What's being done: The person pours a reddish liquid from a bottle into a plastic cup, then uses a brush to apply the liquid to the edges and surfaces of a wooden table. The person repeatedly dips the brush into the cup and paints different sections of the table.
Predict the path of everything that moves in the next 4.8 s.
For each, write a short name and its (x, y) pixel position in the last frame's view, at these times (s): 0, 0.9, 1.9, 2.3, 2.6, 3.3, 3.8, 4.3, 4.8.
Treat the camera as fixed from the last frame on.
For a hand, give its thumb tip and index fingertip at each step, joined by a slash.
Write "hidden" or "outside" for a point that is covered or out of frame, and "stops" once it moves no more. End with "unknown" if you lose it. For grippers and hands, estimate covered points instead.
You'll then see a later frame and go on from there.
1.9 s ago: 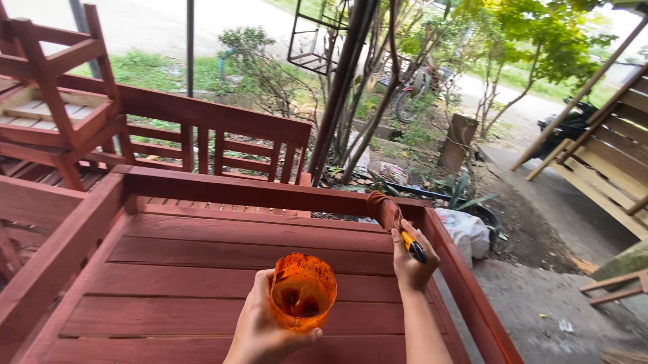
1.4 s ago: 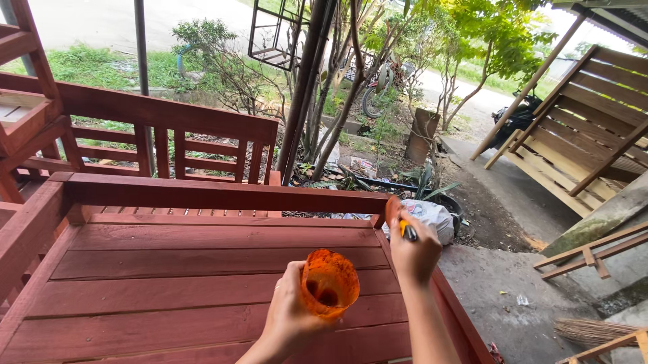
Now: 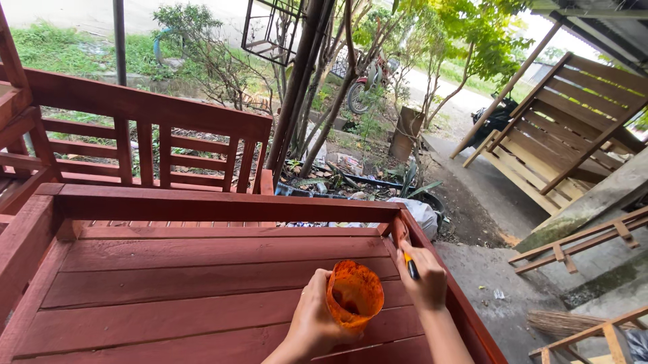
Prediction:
orange-stained plastic cup: (354, 295) (358, 293) (361, 299) (359, 300) (362, 301) (361, 306) stops
cloth-wrapped brush with yellow and black handle: (406, 251) (396, 241) outside (444, 296) (410, 252) outside (432, 310) outside outside
left hand: (363, 329)/(339, 281) (366, 324)/(341, 280) (367, 331)/(345, 285) (367, 335)/(345, 290) (371, 331)/(346, 286) (368, 341)/(346, 293) (370, 342)/(346, 293) (372, 347)/(346, 297) (372, 348)/(346, 300)
right hand: (402, 252)/(405, 243) (392, 245)/(393, 237) outside (440, 300)/(444, 287) (409, 253)/(410, 243) outside (429, 319)/(433, 305) outside outside

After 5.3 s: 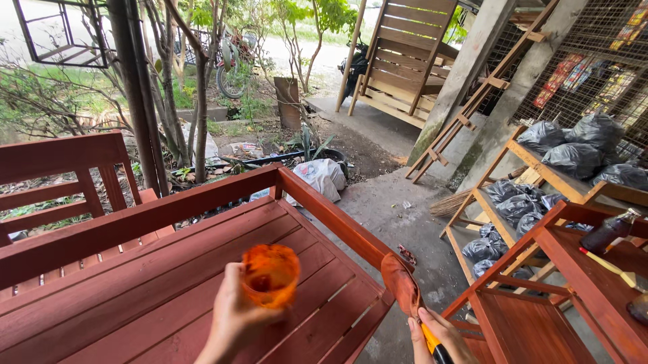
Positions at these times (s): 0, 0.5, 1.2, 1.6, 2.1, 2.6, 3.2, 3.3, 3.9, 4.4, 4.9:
orange-stained plastic cup: (269, 276) (311, 298) (303, 293) (302, 292) (302, 293) (304, 293) (338, 320) (347, 336) outside outside outside
cloth-wrapped brush with yellow and black handle: (416, 310) (380, 277) (423, 316) (419, 306) (395, 321) (465, 263) (409, 323) (413, 331) (412, 327) outside outside
left hand: (286, 304)/(254, 268) (323, 332)/(295, 285) (317, 329)/(286, 281) (315, 328)/(283, 282) (318, 326)/(284, 284) (323, 323)/(288, 285) (368, 346)/(318, 310) (380, 361)/(326, 322) outside outside outside
right hand: (415, 324)/(425, 313) (379, 285)/(387, 276) (419, 331)/(427, 319) (414, 322)/(422, 310) (397, 331)/(399, 316) (474, 256)/(470, 250) (424, 317)/(417, 311) (424, 320)/(419, 318) (425, 324)/(417, 318) outside/(369, 352) outside

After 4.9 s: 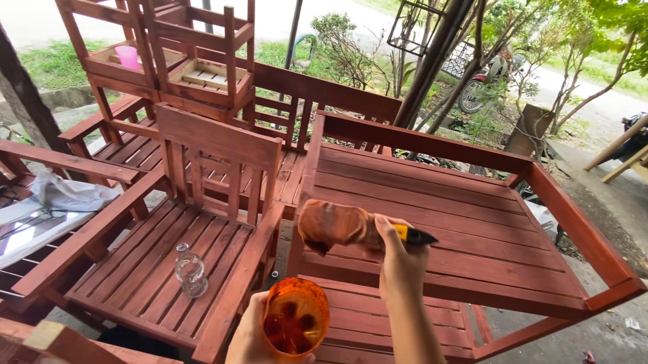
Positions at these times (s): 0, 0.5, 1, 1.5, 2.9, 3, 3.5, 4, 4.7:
orange-stained plastic cup: (296, 317) (242, 270) (241, 230) (239, 224) (275, 153) (279, 151) (296, 150) (292, 150) (277, 159)
cloth-wrapped brush with yellow and black handle: (367, 230) (348, 178) (349, 201) (345, 176) (348, 141) (360, 136) (321, 134) (314, 133) (359, 138)
left hand: (313, 350)/(286, 290) (264, 293)/(230, 254) (263, 250)/(223, 217) (262, 243)/(222, 211) (287, 174)/(255, 139) (288, 174)/(259, 134) (301, 162)/(280, 125) (290, 154)/(282, 130) (289, 179)/(258, 140)
right hand: (385, 221)/(381, 221) (360, 168)/(359, 177) (364, 193)/(361, 200) (353, 169)/(357, 170) (350, 139)/(351, 135) (360, 134)/(359, 130) (317, 136)/(315, 130) (305, 137)/(304, 129) (361, 131)/(360, 134)

